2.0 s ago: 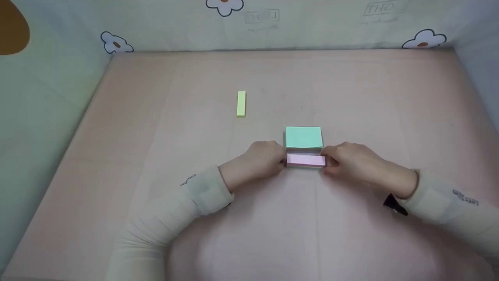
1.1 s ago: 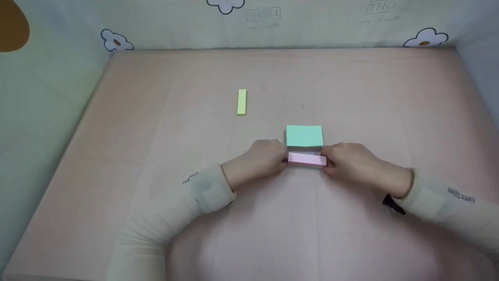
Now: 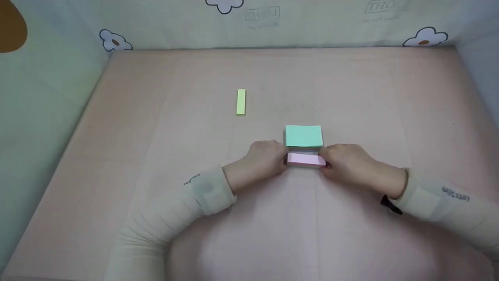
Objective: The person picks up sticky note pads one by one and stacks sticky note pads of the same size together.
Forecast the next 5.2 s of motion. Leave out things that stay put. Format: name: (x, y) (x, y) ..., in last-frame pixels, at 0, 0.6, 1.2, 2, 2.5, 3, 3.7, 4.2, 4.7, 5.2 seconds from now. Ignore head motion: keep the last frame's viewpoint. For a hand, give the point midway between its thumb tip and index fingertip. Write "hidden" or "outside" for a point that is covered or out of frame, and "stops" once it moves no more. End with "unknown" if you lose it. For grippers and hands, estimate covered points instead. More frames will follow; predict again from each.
narrow yellow sticky note pad: (241, 102) (241, 102) (241, 102) (241, 102) (241, 102) (241, 102) (244, 102) (247, 104) (252, 111) (253, 112)
left hand: (279, 163) (280, 163) (281, 165) (282, 164) (270, 160) (222, 111) (239, 104) (242, 107) (247, 116) (250, 111)
right hand: (325, 167) (325, 167) (325, 167) (323, 168) (335, 167) (350, 145) stops

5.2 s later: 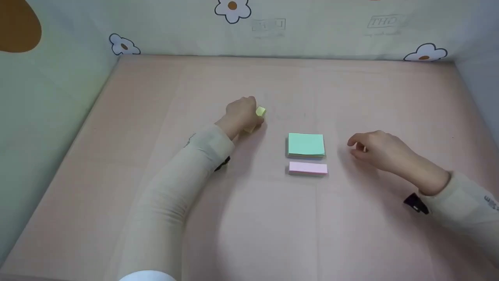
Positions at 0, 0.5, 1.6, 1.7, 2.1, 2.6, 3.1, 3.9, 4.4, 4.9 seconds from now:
narrow yellow sticky note pad: (257, 119) (258, 120) (260, 121) (260, 123) (259, 129) (258, 129) (257, 132) stops
left hand: (254, 118) (255, 121) (257, 127) (258, 128) (257, 129) (253, 131) (251, 134) (230, 133) stops
right hand: (349, 152) (349, 153) (349, 153) (348, 153) (349, 153) (350, 153) (350, 153) (298, 123) (255, 129) (254, 138)

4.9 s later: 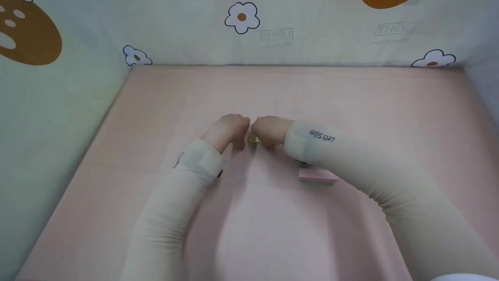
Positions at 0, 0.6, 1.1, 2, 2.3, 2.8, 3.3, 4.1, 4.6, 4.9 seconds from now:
narrow yellow sticky note pad: (264, 140) (266, 138) (292, 136) (318, 172) stops
left hand: (238, 141) (239, 142) (239, 143) (274, 165) (294, 173) (292, 171) (295, 174) (291, 173) (293, 173) (286, 174)
right hand: (264, 144) (265, 142) (297, 142) (322, 176) (321, 176) (324, 176) (340, 180) (337, 179) (339, 180) (343, 181)

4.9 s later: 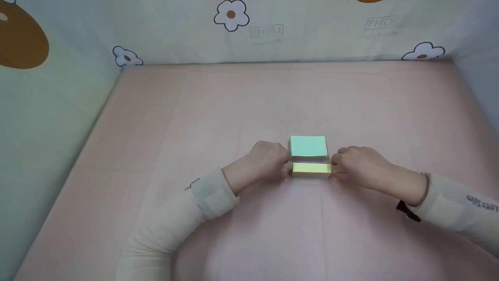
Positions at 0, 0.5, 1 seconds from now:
left hand: (279, 171) (284, 180) (284, 180)

